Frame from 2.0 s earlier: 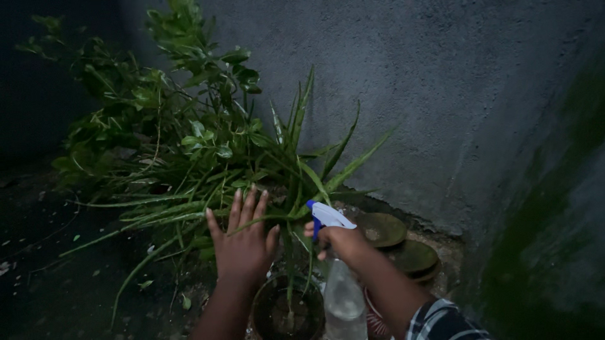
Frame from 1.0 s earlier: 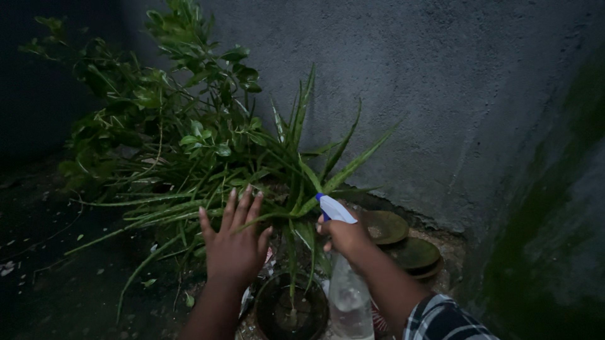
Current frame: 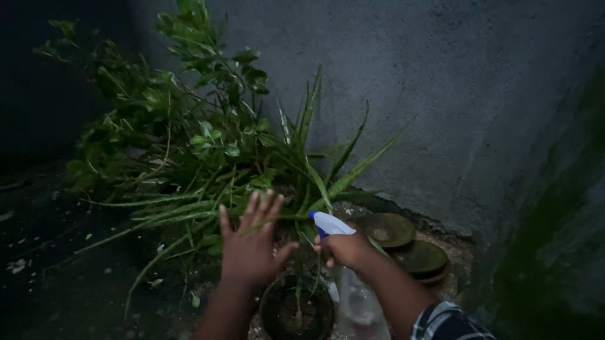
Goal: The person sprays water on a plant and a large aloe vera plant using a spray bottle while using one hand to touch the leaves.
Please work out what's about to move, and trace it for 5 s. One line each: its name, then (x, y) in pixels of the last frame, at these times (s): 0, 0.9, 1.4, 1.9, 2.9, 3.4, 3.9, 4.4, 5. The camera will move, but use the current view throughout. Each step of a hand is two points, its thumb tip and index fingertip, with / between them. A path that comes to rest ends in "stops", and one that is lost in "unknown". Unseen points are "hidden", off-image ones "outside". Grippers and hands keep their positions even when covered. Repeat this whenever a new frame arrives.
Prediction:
clear spray bottle with white and blue trigger head: (354, 286) (342, 279) (325, 278) (348, 281) (353, 288) (342, 292) (346, 296) (338, 288) (350, 283)
left hand: (295, 243)/(280, 193) (269, 216)/(264, 200) (267, 219)/(260, 197) (270, 216)/(257, 188) (286, 235)/(273, 202) (286, 234)/(271, 204) (286, 236)/(271, 207) (282, 236)/(268, 204) (280, 238)/(267, 207)
right hand: (323, 243)/(319, 239) (318, 250)/(308, 246) (295, 249)/(285, 247) (314, 244)/(309, 248) (325, 235)/(321, 231) (308, 246)/(306, 233) (324, 240)/(322, 236) (310, 238)/(311, 229) (327, 246)/(330, 237)

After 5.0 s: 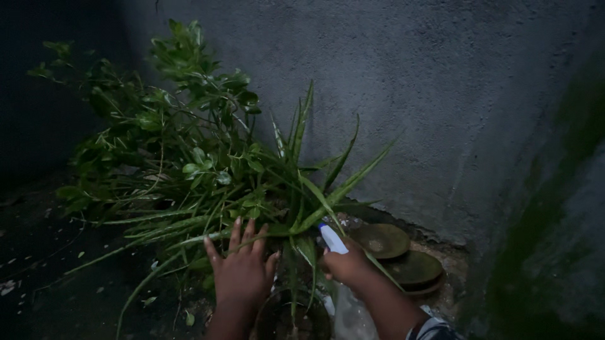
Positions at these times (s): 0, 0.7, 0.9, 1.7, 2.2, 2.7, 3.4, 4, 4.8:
clear spray bottle with white and blue trigger head: (347, 298) (334, 295) (332, 281) (333, 277) (329, 269) (334, 286) (335, 297) (329, 298) (296, 273)
left hand: (274, 255)/(261, 224) (271, 256)/(260, 225) (270, 256)/(259, 225) (269, 257)/(259, 226) (268, 256)/(259, 225) (270, 255)/(260, 219) (274, 255)/(264, 223) (266, 240)/(252, 204) (222, 206)/(195, 171)
right hand: (323, 261)/(326, 251) (305, 249)/(315, 254) (319, 233)/(321, 244) (329, 236)/(320, 231) (325, 225)/(320, 221) (322, 239)/(325, 238) (320, 242)/(323, 238) (305, 245)/(307, 247) (262, 208)/(268, 205)

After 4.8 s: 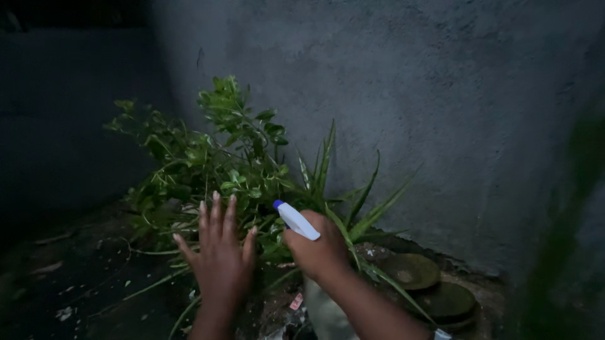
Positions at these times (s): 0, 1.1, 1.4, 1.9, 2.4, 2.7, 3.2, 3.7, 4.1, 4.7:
clear spray bottle with white and blue trigger head: (318, 291) (300, 277) (293, 267) (300, 259) (316, 260) (312, 270) (303, 269) (303, 264) (307, 268) (302, 262)
left hand: (252, 230)/(231, 199) (247, 210)/(221, 181) (242, 210)/(216, 186) (239, 213)/(212, 184) (250, 218)/(225, 186) (251, 222)/(227, 187) (250, 228)/(227, 193) (249, 232)/(227, 196) (248, 235)/(225, 197) (247, 240)/(224, 200)
right hand: (288, 231)/(292, 229) (271, 221)/(276, 221) (268, 212)/(274, 209) (274, 201)/(278, 209) (287, 215)/(293, 213) (277, 219)/(283, 223) (272, 226)/(276, 221) (273, 221)/(273, 215) (278, 218)/(279, 219) (279, 211)/(277, 208)

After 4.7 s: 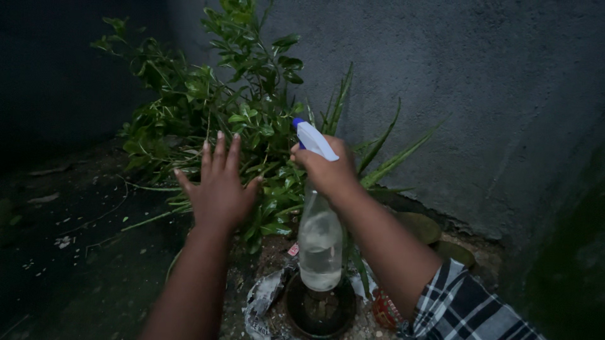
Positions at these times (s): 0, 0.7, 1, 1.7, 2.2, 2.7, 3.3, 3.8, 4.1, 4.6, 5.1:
clear spray bottle with white and blue trigger head: (319, 208) (326, 228) (332, 222) (343, 223) (345, 234) (348, 236) (338, 215) (334, 218) (329, 220) (324, 219) (319, 222)
left hand: (258, 182)/(234, 137) (275, 188)/(244, 140) (271, 223)/(252, 155) (241, 198)/(237, 195) (239, 190)/(238, 190) (233, 190)/(218, 168) (259, 168)/(231, 125) (279, 188)/(263, 129) (285, 189)/(263, 132) (284, 191)/(260, 133) (281, 191)/(268, 133)
right hand: (297, 151)/(294, 148) (287, 167)/(286, 169) (289, 172)/(287, 172) (299, 187)/(297, 188) (300, 217)/(294, 211) (302, 216)/(299, 214) (300, 171)/(294, 166) (309, 164)/(308, 163) (296, 170)/(296, 164) (302, 159)/(304, 154) (295, 161)/(297, 162)

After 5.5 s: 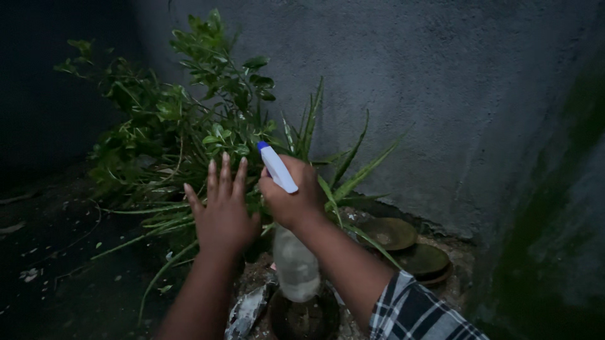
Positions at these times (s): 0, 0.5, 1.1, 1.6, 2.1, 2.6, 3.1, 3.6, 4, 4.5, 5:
clear spray bottle with white and blue trigger head: (289, 234) (293, 219) (292, 230) (296, 229) (309, 240) (302, 238) (299, 233) (294, 235) (299, 235) (301, 233) (295, 229)
left hand: (256, 216)/(241, 160) (256, 220)/(239, 162) (256, 220)/(237, 161) (255, 222)/(236, 163) (248, 216)/(229, 158) (248, 197)/(219, 147) (250, 209)/(221, 153) (243, 207)/(223, 149) (241, 211)/(217, 160) (238, 212)/(223, 166) (233, 213)/(228, 167)
right hand: (265, 177)/(266, 173) (275, 166)/(275, 159) (263, 174)/(264, 168) (268, 174)/(269, 169) (274, 187)/(275, 186) (273, 188)/(274, 181) (269, 180)/(270, 175) (267, 187)/(266, 182) (274, 182)/(273, 179) (265, 180)/(263, 174) (265, 181)/(266, 174)

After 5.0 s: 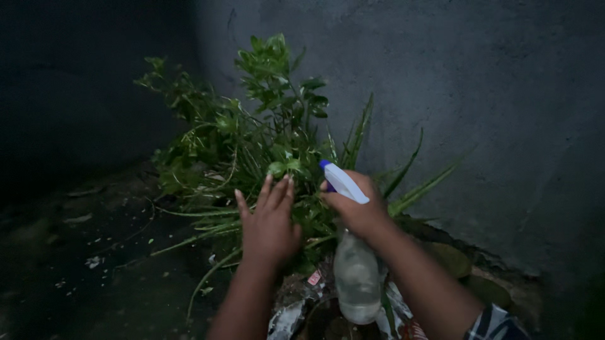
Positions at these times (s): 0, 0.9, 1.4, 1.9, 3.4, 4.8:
clear spray bottle with white and blue trigger head: (353, 248) (354, 253) (359, 245) (356, 243) (361, 254) (394, 278)
left hand: (290, 225)/(288, 180) (287, 230)/(282, 181) (287, 230)/(281, 183) (288, 232)/(279, 184) (284, 235)/(278, 180) (310, 258)/(302, 207)
right hand: (325, 196)/(326, 190) (320, 200)/(321, 194) (332, 189)/(330, 185) (338, 189)/(336, 186) (333, 201)/(333, 199) (352, 228)/(354, 228)

